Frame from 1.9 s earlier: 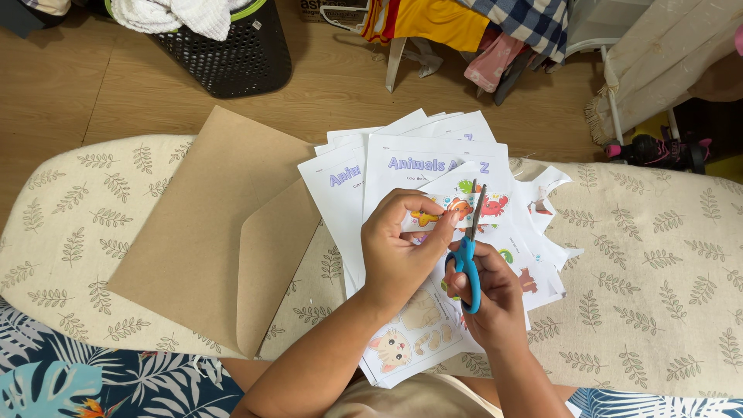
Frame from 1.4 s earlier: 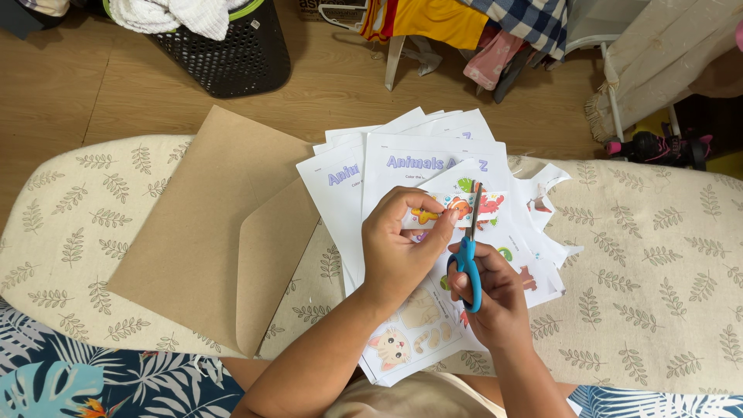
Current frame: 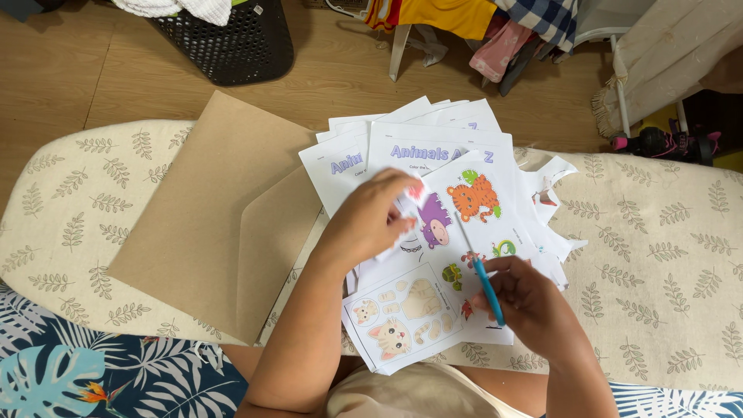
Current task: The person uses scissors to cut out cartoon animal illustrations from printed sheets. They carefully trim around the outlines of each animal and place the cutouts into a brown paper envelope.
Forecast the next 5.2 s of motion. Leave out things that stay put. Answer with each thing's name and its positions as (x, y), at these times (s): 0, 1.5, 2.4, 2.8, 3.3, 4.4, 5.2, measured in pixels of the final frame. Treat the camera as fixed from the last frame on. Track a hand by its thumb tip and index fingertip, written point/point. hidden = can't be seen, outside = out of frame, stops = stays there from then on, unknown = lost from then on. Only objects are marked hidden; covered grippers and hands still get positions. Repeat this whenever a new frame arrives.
blue-handled scissors: (479, 267) (502, 273) (496, 288) (494, 286) (500, 233) (537, 188) (467, 167)
red crab paper cutout: (413, 190) (454, 225) (484, 256) (483, 252) (365, 188) hidden (420, 160)
paper strip with cartoon sea animals: (403, 212) (3, 318) stops
printed sheet with tiger, hippo and cat: (439, 265) (439, 265) (439, 265) (439, 265) (457, 340) (442, 302) (439, 243)
left hand: (414, 225)/(419, 191) (459, 224)/(464, 214) (494, 263)/(475, 235) (490, 260)/(472, 235) (371, 190)/(370, 188) (429, 265)/(427, 266) (432, 161)/(426, 155)
right hand: (487, 303)/(483, 274) (500, 312)/(490, 272) (486, 325)/(484, 280) (486, 327)/(483, 282) (496, 250)/(484, 233) (526, 216)/(545, 190) (451, 184)/(450, 165)

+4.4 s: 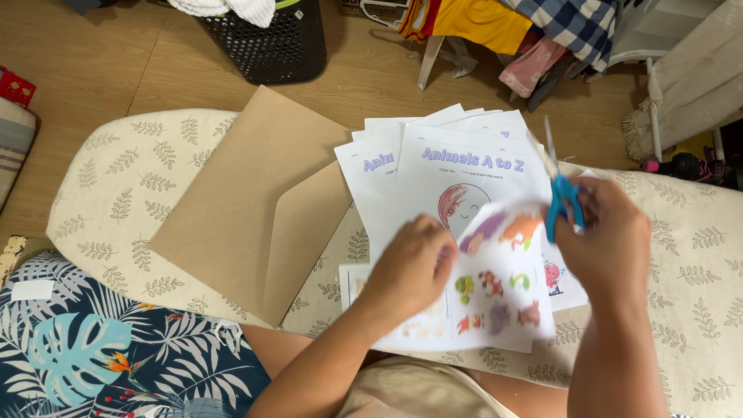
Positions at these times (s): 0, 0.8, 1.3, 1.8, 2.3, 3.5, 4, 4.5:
blue-handled scissors: (561, 186) (492, 162) (487, 172) (485, 173) (488, 187) (498, 202) (495, 202) (489, 199)
red crab paper cutout: hidden (448, 150) (460, 127) (456, 137) (465, 139) (485, 153) (483, 151) (482, 143)
printed sheet with tiger, hippo and cat: (464, 284) (465, 227) stops
left hand: (449, 254)/(448, 255) (460, 151)/(455, 145) (472, 133)/(451, 113) (469, 144)/(467, 136) (478, 144)/(468, 134) (497, 160)/(485, 155) (494, 158)/(481, 148) (483, 151)/(469, 142)
right hand: (548, 213)/(569, 189) (475, 177)/(475, 161) (473, 191)/(474, 171) (467, 195)/(469, 172) (472, 213)/(474, 184) (479, 226)/(485, 198) (478, 227)/(484, 196) (472, 227)/(477, 197)

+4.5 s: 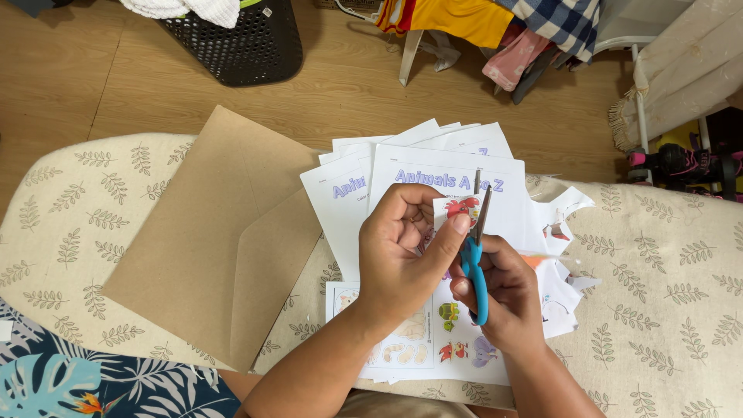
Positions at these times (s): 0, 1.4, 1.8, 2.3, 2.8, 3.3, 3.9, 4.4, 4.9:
blue-handled scissors: (471, 253) (478, 255) (484, 252) (485, 252) (482, 253) (480, 254) (479, 253) (485, 257) (487, 255)
red crab paper cutout: (459, 210) (467, 210) (470, 215) (472, 217) (469, 213) (468, 216) (462, 218) stops
left hand: (460, 222)/(445, 206) (465, 224)/(441, 201) (471, 228)/(452, 199) (473, 232)/(455, 204) (466, 226)/(448, 201) (466, 226)/(444, 184) (462, 230)/(433, 177) stops
right hand: (453, 285)/(458, 249) (467, 287)/(467, 253) (473, 286)/(470, 251) (471, 282)/(472, 252) (467, 283)/(468, 247) (466, 284)/(466, 249) (470, 288)/(465, 251) (477, 291)/(468, 255) (482, 291)/(473, 255)

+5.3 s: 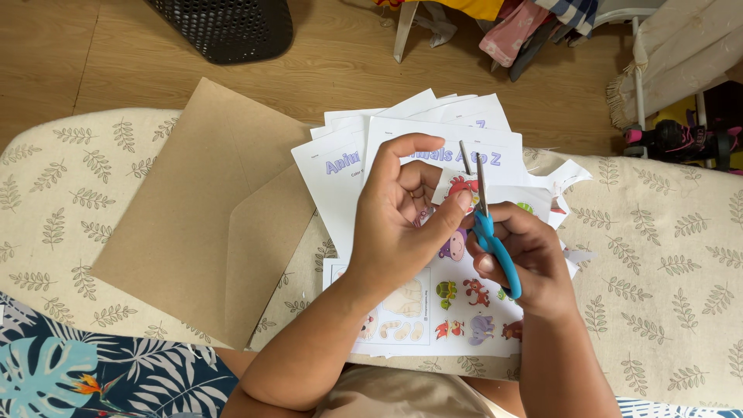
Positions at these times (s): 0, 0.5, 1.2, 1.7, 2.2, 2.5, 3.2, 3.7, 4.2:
left hand: (463, 200)/(439, 146) (476, 203)/(464, 182) (462, 197)/(460, 178) (451, 187)/(452, 157) (446, 181)/(441, 166) (457, 190)/(461, 175) (467, 198)/(471, 181) (460, 193)/(454, 169) (459, 191)/(455, 173)

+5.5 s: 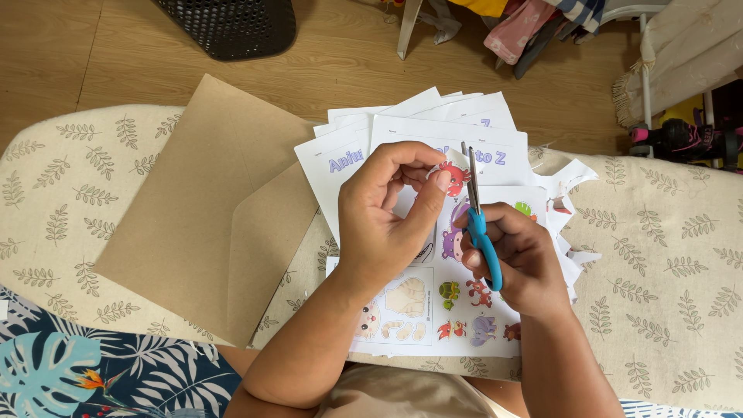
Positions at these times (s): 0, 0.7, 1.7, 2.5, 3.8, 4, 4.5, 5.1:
red crab paper cutout: (450, 179) (442, 172) (460, 189) (464, 191) (462, 198) (458, 199) (450, 192) (450, 187)
left hand: (446, 180)/(439, 161) (445, 179)/(436, 162) (462, 192)/(435, 145) (463, 190)/(439, 149) (461, 195)/(437, 150) (456, 193)/(433, 144) (447, 183)/(422, 138) (443, 178)/(418, 136)

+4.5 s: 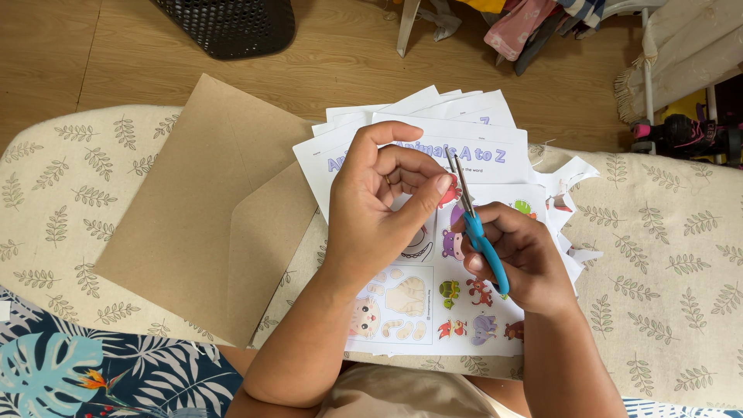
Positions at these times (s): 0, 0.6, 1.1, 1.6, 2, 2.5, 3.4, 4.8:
blue-handled scissors: (474, 225) (472, 223) (470, 223) (475, 229) (483, 227) (483, 237) (508, 243) (508, 243)
red crab paper cutout: (448, 190) (448, 186) (447, 187) (439, 198) (444, 201) (433, 201) (343, 271) hidden
left hand: (444, 181)/(419, 136) (441, 176)/(415, 134) (438, 177)/(416, 137) (438, 186)/(416, 141) (448, 189)/(433, 151) (433, 190)/(422, 162) (336, 272)/(313, 246) (222, 314)/(198, 269)
right hand: (465, 259)/(459, 231) (466, 257)/(458, 230) (465, 256)/(457, 229) (472, 263)/(465, 241) (479, 264)/(473, 248) (496, 270)/(500, 249) (362, 274)/(357, 248) (260, 269)/(263, 264)

